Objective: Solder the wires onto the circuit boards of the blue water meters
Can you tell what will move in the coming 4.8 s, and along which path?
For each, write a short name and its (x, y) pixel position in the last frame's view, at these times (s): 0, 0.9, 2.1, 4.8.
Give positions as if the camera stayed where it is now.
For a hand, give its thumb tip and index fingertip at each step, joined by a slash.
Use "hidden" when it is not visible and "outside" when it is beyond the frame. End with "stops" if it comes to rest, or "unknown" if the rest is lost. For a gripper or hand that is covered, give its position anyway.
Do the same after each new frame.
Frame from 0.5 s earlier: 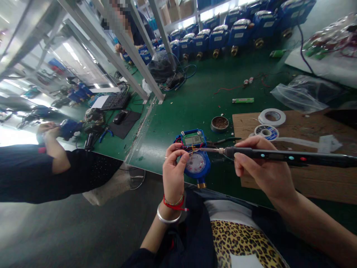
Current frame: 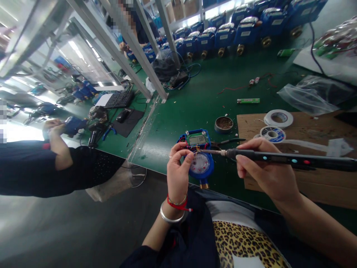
black soldering iron: (269, 157) (272, 157) (280, 156) outside
right hand: (236, 157)/(241, 153) (235, 156)/(240, 152) (249, 155)/(254, 151) outside/(356, 120)

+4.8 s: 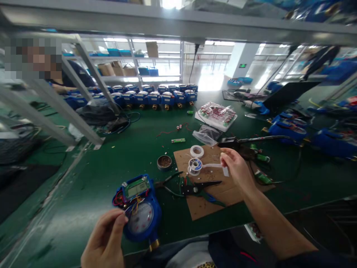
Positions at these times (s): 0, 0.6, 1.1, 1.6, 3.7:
round metal flux tin: (164, 162) (163, 164) (144, 194) (138, 206) (165, 165)
right hand: (222, 154)/(221, 151) (162, 169)/(166, 149) (152, 200)/(136, 171) (150, 207)/(127, 186) (251, 140)/(253, 141)

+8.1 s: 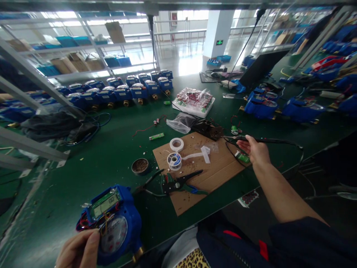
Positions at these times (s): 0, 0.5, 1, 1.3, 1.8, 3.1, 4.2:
black soldering iron: (241, 138) (237, 154) (239, 142) (211, 153) (203, 159) (165, 194) (159, 205)
right hand: (247, 136)/(243, 139) (230, 153)/(228, 146) (244, 139)/(242, 144) (207, 152)/(209, 152) (187, 161)/(190, 158) (154, 203)/(156, 192) (146, 215)/(145, 207)

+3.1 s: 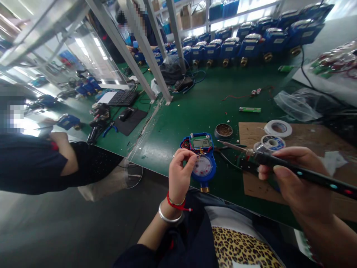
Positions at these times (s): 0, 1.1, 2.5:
black soldering iron: (290, 168) (272, 173) hidden
right hand: (265, 167)/(271, 159) (246, 170)/(249, 164) unknown

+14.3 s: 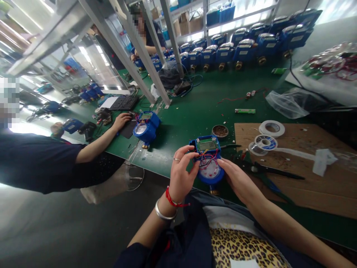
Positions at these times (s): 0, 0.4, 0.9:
left hand: (198, 162)/(199, 156) (199, 155)/(201, 155) (199, 154)/(200, 155)
right hand: (217, 160)/(211, 157) (220, 164)/(216, 156) (214, 151)/(209, 134)

